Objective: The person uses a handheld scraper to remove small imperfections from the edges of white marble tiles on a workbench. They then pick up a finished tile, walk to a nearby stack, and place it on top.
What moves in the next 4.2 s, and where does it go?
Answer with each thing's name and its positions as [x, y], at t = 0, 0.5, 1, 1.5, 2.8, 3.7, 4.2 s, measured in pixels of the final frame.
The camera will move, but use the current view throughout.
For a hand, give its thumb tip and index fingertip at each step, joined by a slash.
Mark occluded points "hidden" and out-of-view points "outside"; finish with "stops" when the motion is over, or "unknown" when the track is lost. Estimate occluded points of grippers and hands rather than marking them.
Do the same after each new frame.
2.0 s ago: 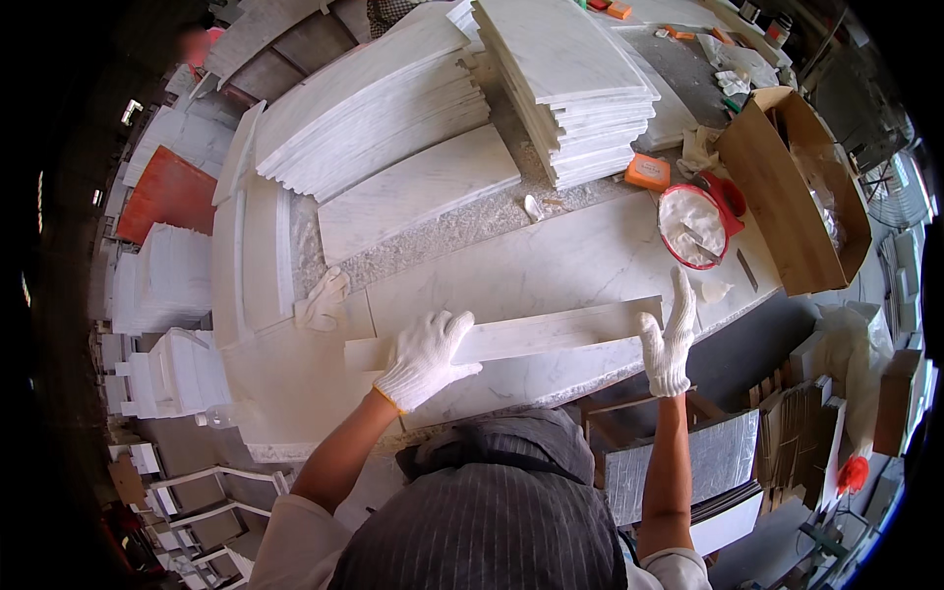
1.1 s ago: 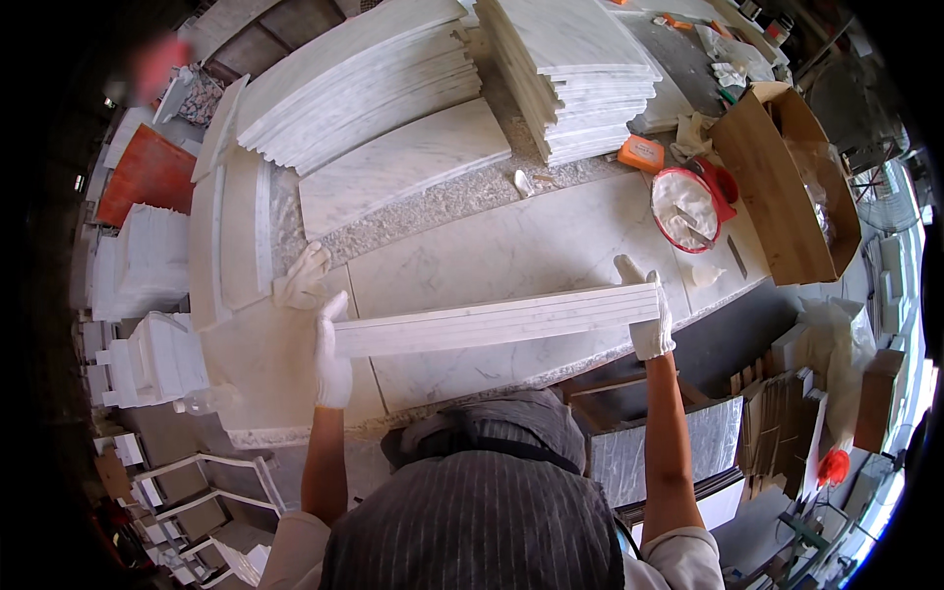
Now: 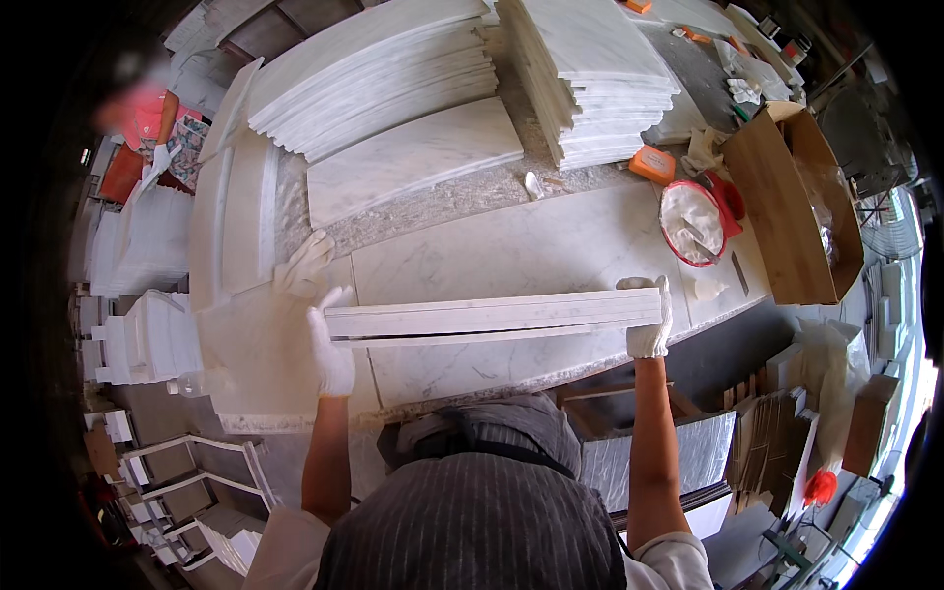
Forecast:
bunch of white marble tiles: [496, 317] [489, 308] [493, 307] [498, 309] [503, 297] [495, 298] [490, 298]
right hand: [669, 280]/[632, 284] [679, 264]/[645, 270] [658, 256]/[627, 254] [642, 254]/[614, 248] [644, 243]/[612, 237] [662, 237]/[635, 230] [558, 285]/[570, 231]

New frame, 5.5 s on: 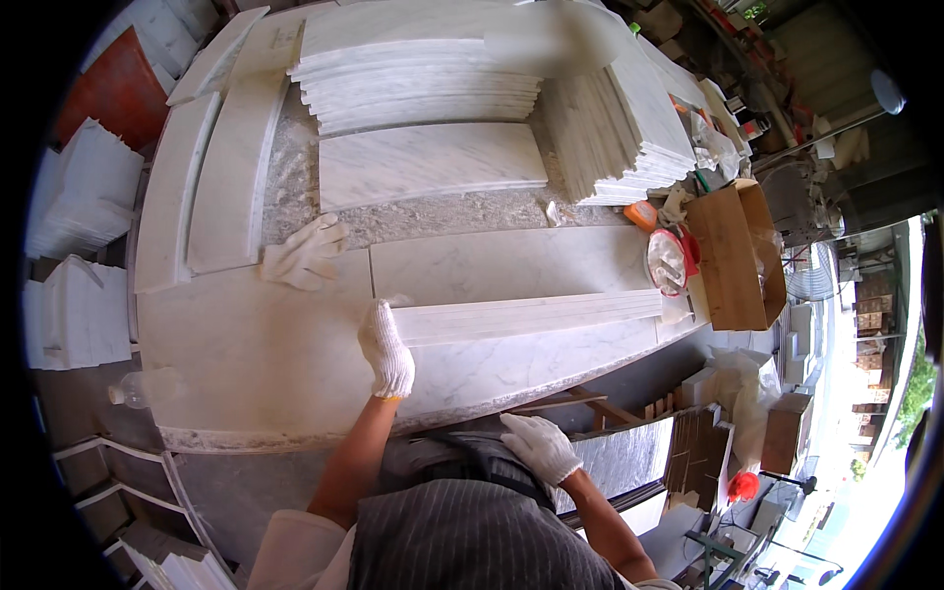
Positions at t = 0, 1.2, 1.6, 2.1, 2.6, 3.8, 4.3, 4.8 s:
bunch of white marble tiles: [531, 317] [516, 321] [511, 330] [520, 331] [529, 325] [541, 328] [541, 316] [550, 319]
left hand: [374, 305]/[399, 308] [361, 307]/[384, 305] [343, 323]/[385, 308] [333, 329]/[373, 319] [322, 252]/[343, 237] [496, 188]/[454, 206] [483, 224]/[465, 207] [522, 291]/[504, 288]
right hand: [508, 438]/[508, 417] [600, 327]/[623, 286] [598, 329]/[612, 298] [600, 327]/[610, 303] [589, 372]/[592, 347] [572, 405]/[568, 399] [602, 397]/[588, 392] [586, 414]/[563, 400]

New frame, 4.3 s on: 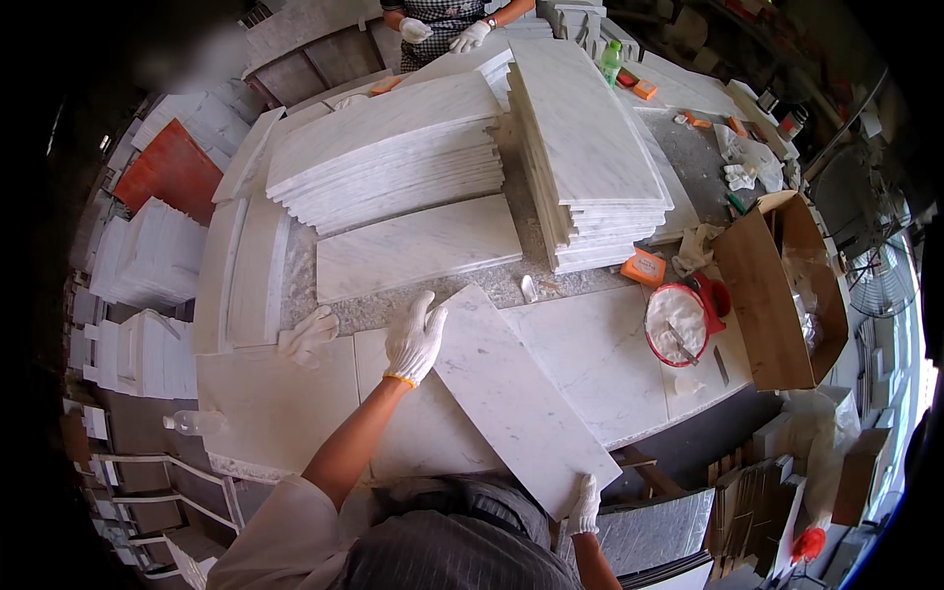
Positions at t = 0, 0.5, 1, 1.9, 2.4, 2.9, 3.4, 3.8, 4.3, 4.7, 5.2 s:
bunch of white marble tiles: [513, 398] [526, 400] [550, 385] hidden hidden hidden hidden hidden hidden hidden hidden
left hand: [443, 312]/[429, 296] [491, 374]/[482, 368] [373, 458]/[383, 460] [349, 571]/[357, 567] [277, 537]/[277, 531] [296, 587]/[299, 588] [173, 501]/[176, 501] [133, 428]/[138, 427] [115, 409]/[120, 413] [107, 386]/[113, 391] [109, 387]/[113, 392]
right hand: [603, 477]/[597, 468] [567, 497]/[556, 477] [506, 498]/[508, 494] [270, 556]/[279, 548] [234, 551]/[244, 548] [177, 497]/[185, 497] [146, 446]/[153, 446] [144, 405]/[149, 410] [128, 365]/[133, 365] [115, 345]/[120, 346] [110, 321]/[114, 310]

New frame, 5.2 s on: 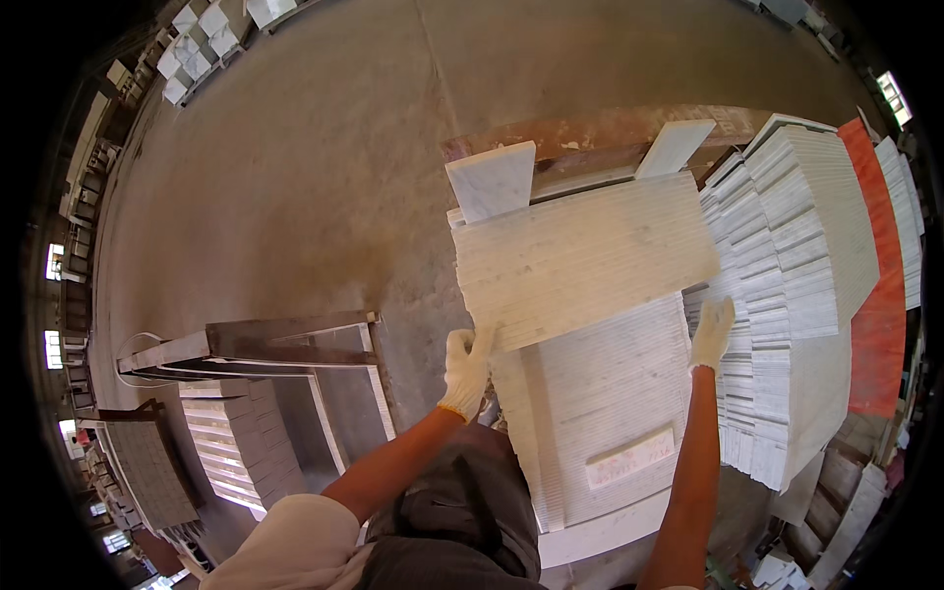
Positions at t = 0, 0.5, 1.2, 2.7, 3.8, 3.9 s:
second bunch of white marble tiles: [605, 307] [603, 319] [601, 314] [610, 328] [611, 347] [602, 344]
left hand: [490, 328]/[479, 342] [494, 352]/[481, 356] [482, 342]/[478, 348] [488, 368]/[480, 349] [493, 403]/[487, 371] [490, 403]/[483, 371]
right hand: [709, 300]/[728, 298] [719, 270]/[720, 272] [718, 260]/[715, 264] [728, 282]/[704, 276] [703, 291]/[685, 291] [700, 291]/[682, 290]

